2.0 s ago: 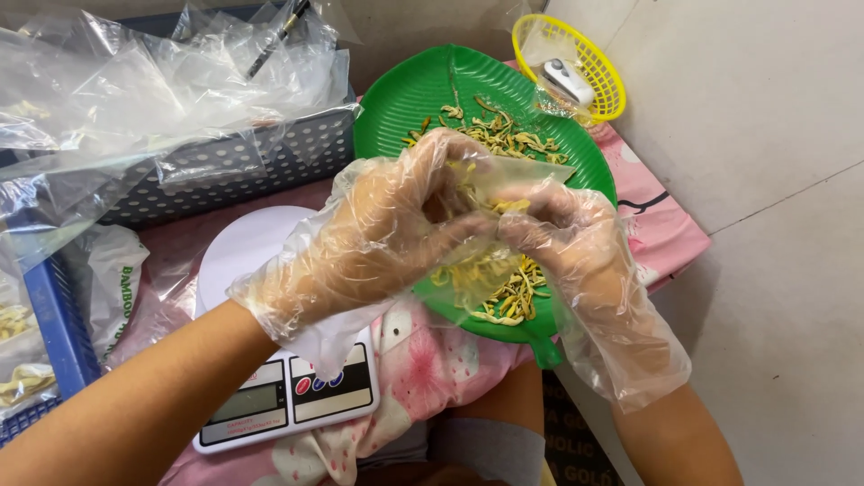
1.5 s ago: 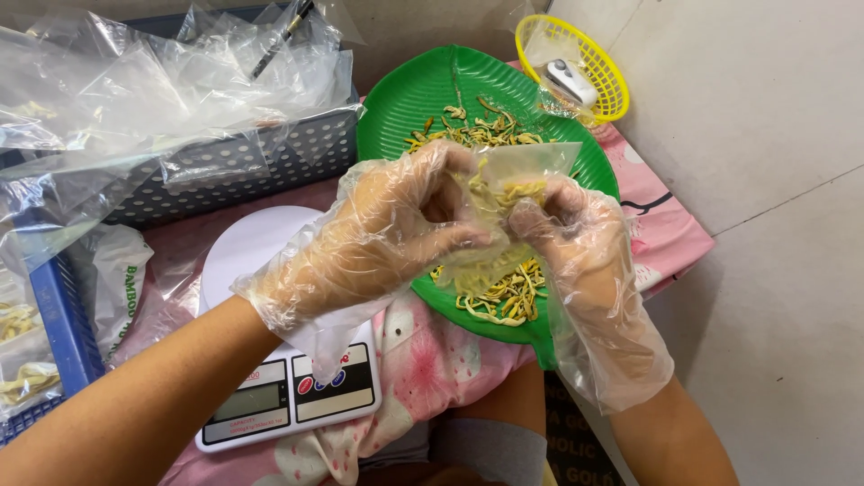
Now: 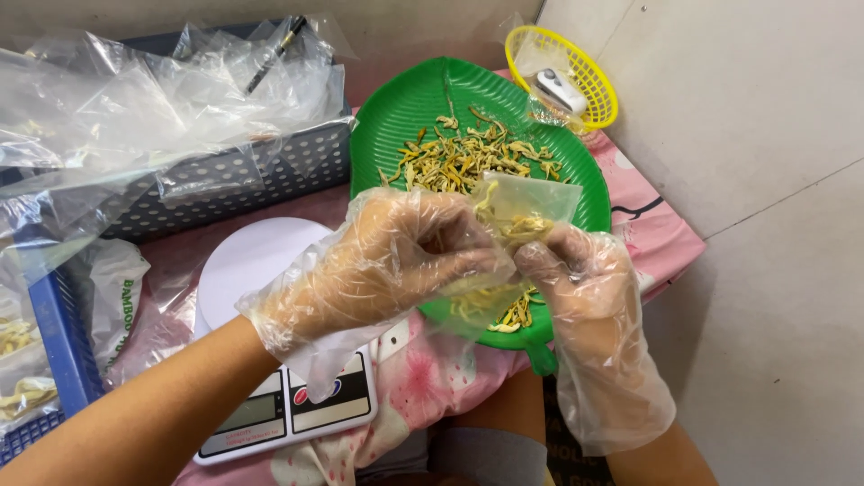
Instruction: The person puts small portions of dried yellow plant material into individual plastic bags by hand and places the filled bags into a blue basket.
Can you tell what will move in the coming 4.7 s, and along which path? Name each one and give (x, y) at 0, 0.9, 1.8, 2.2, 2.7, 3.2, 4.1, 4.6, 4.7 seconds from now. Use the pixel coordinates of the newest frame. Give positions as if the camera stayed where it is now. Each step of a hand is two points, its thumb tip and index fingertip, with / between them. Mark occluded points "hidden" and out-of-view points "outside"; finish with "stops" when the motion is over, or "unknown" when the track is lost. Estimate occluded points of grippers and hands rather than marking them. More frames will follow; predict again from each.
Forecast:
small clear plastic bag: (502, 246) (501, 246) (491, 249) (495, 250) (495, 242) (505, 244) (495, 236) (494, 231) (494, 229)
left hand: (498, 260)/(474, 265) (492, 236)/(478, 255) (456, 189)/(461, 207) (475, 216)/(461, 240) (474, 201)/(453, 227) (492, 240)/(445, 265) (489, 226)/(440, 244) (491, 237)/(445, 255) (489, 235)/(444, 255)
right hand: (516, 245)/(514, 250) (539, 219)/(539, 257) (564, 215)/(533, 224) (561, 221)/(528, 229) (506, 246)/(506, 233) (499, 249)/(502, 230) (506, 215)/(492, 207) (511, 213)/(504, 202) (504, 225)/(499, 205)

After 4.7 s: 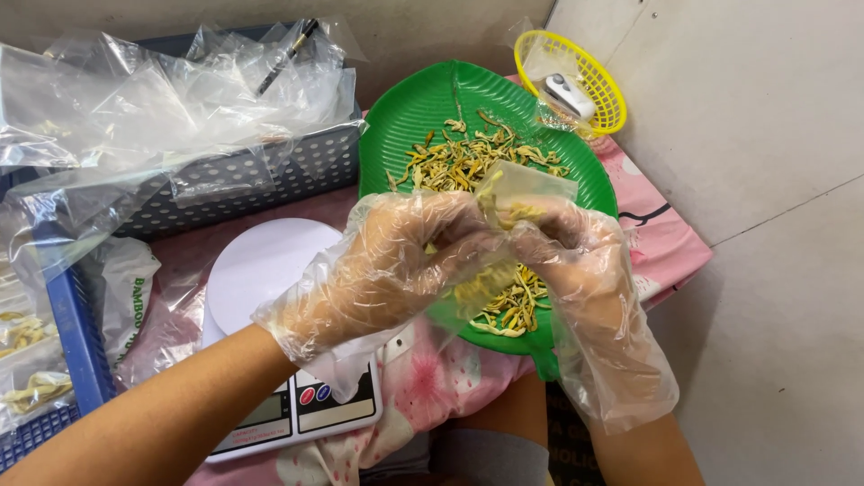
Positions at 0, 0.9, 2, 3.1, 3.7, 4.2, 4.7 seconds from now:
small clear plastic bag: (502, 240) (527, 191) (484, 269) (476, 202) (474, 224) (480, 223) (486, 213)
left hand: (497, 247)/(452, 266) (493, 238)/(477, 214) (424, 226)/(458, 246) (470, 250)/(516, 198) (490, 286)/(531, 230) (491, 291)/(547, 213) (473, 266)/(530, 215)
right hand: (511, 237)/(506, 216) (537, 195)/(541, 175) (497, 288)/(500, 262) (505, 254)/(497, 238) (499, 262)/(510, 253) (510, 254)/(536, 222) (517, 251)/(510, 231)

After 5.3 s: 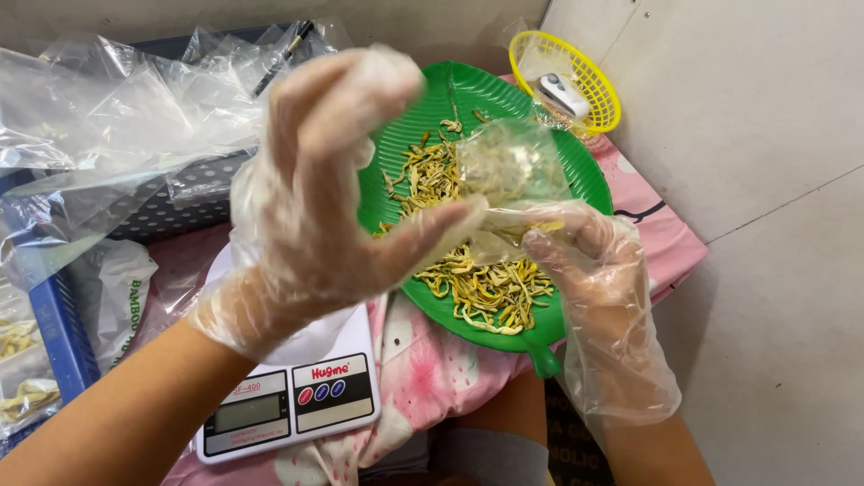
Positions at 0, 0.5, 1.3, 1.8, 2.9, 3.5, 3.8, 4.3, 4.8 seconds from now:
small clear plastic bag: (510, 189) (533, 227) (490, 214) (442, 230) outside outside (13, 417) (38, 432) (38, 432)
left hand: (480, 206)/(420, 90) (514, 263)/(505, 220) (475, 204)/(483, 192) (404, 219)/(403, 222) outside (13, 440)/outside (8, 465)/outside outside (98, 205)/(70, 213)
right hand: (523, 236)/(515, 221) (544, 246)/(522, 238) (517, 216)/(508, 204) (480, 223)/(489, 215) (34, 407)/(44, 393) outside/(77, 383) (107, 376)/(92, 366) outside (103, 226)/(118, 222)

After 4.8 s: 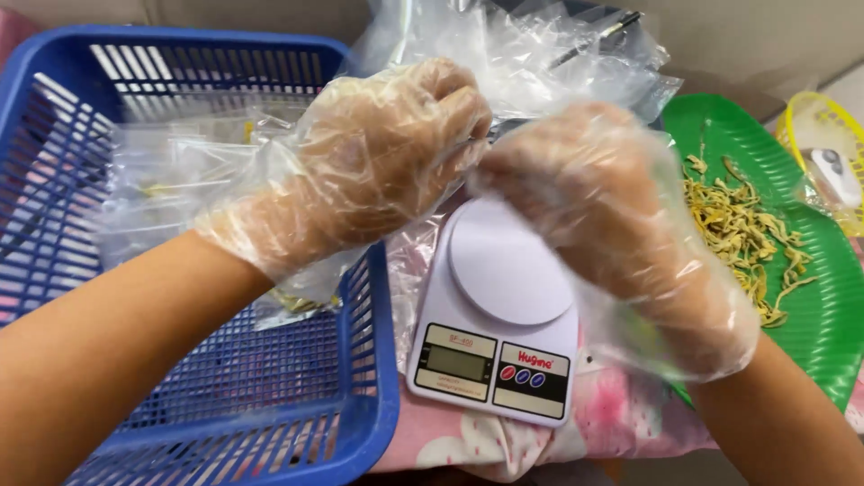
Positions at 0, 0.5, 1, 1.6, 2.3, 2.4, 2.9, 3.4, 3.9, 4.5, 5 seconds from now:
small clear plastic bag: hidden hidden (444, 243) (422, 266) (530, 215) (589, 198) (733, 275) (761, 329) (760, 333) (772, 355) (788, 348)
left hand: (480, 135)/(457, 133) (461, 121)/(436, 121) (476, 179)/(477, 172) (476, 191)/(460, 190) (488, 184)/(471, 192) (529, 181)/(512, 194) (737, 171)/(719, 200) (804, 255)/(747, 269) (807, 266)/(758, 283) (822, 277)/(747, 309) outside/(833, 313)
right hand: (473, 154)/(487, 156) (519, 120)/(526, 90) (439, 155)/(465, 127) (443, 180)/(438, 157) (596, 172)/(589, 174) (648, 175)/(646, 194) (764, 289)/(774, 304) (760, 276)/(748, 283) (791, 290)/(757, 298) (826, 320)/(833, 335) (839, 321)/(832, 334)

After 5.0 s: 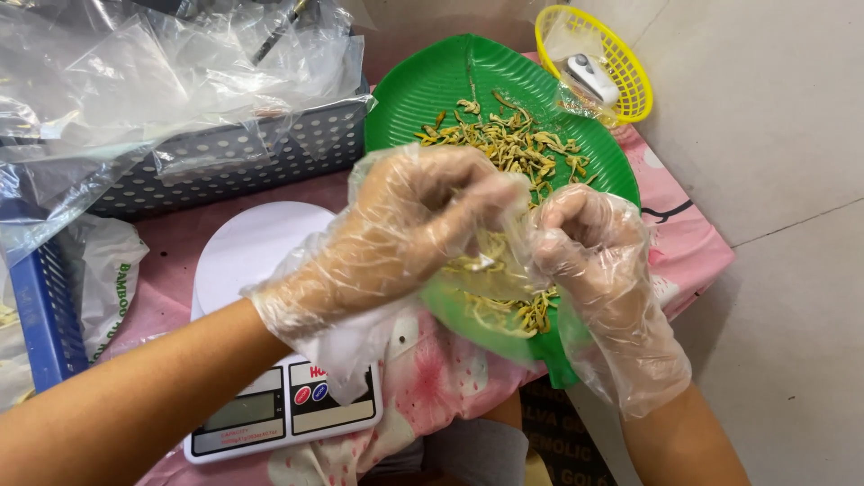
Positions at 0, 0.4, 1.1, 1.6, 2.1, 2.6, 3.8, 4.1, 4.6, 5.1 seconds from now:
small clear plastic bag: (489, 281) (475, 283) (481, 280) (456, 274) (460, 270) (452, 281) (445, 279) stops
pinch of dried yellow plant strips: hidden hidden hidden hidden hidden hidden (531, 182) (526, 173) (497, 177) (469, 182)
left hand: (518, 188)/(493, 236) (512, 203)/(499, 190) (485, 180)/(470, 211) (485, 180)/(466, 168) (512, 234)/(469, 148) (498, 252)/(466, 187) (461, 242)/(457, 191) (466, 246)/(461, 197) (487, 236)/(488, 202) (491, 231)/(488, 198)
right hand: (538, 233)/(550, 245) (524, 194)/(516, 200) (553, 214)/(550, 254) (491, 226)/(461, 201) (506, 210)/(508, 246) (477, 242)/(465, 206) (537, 200)/(537, 181) (534, 192)/(533, 170) (504, 195)/(505, 174) (488, 197)/(505, 190)

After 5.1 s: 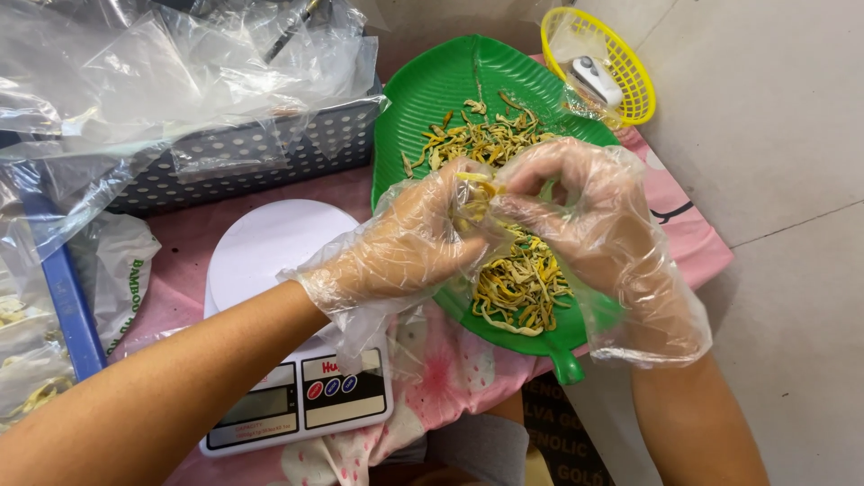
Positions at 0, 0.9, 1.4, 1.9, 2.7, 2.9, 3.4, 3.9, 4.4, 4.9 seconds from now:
small clear plastic bag: (456, 277) (457, 270) (461, 265) (462, 266) (468, 260) (469, 240) (471, 254) (461, 255) (455, 245) (465, 225)
pinch of dried yellow plant strips: (481, 185) (493, 195) (475, 203) (477, 201) (475, 204) (478, 198) (482, 229) (470, 236) (455, 239) (465, 229)
left hand: (501, 232)/(498, 200) (500, 228)/(506, 205) (513, 224)/(509, 191) (501, 247)/(499, 170) (489, 231)/(481, 191) (497, 219)/(464, 167) (474, 196)/(463, 203) (460, 187)/(444, 187) (464, 183)/(457, 193) (485, 158)/(472, 188)
right hand: (500, 199)/(516, 193) (510, 193)/(525, 191) (492, 205)/(499, 196) (474, 200)/(485, 157) (493, 197)/(493, 187) (490, 190)/(510, 190) (497, 194)/(511, 183) (489, 202)/(507, 186) (487, 222)/(463, 206) (491, 232)/(513, 216)

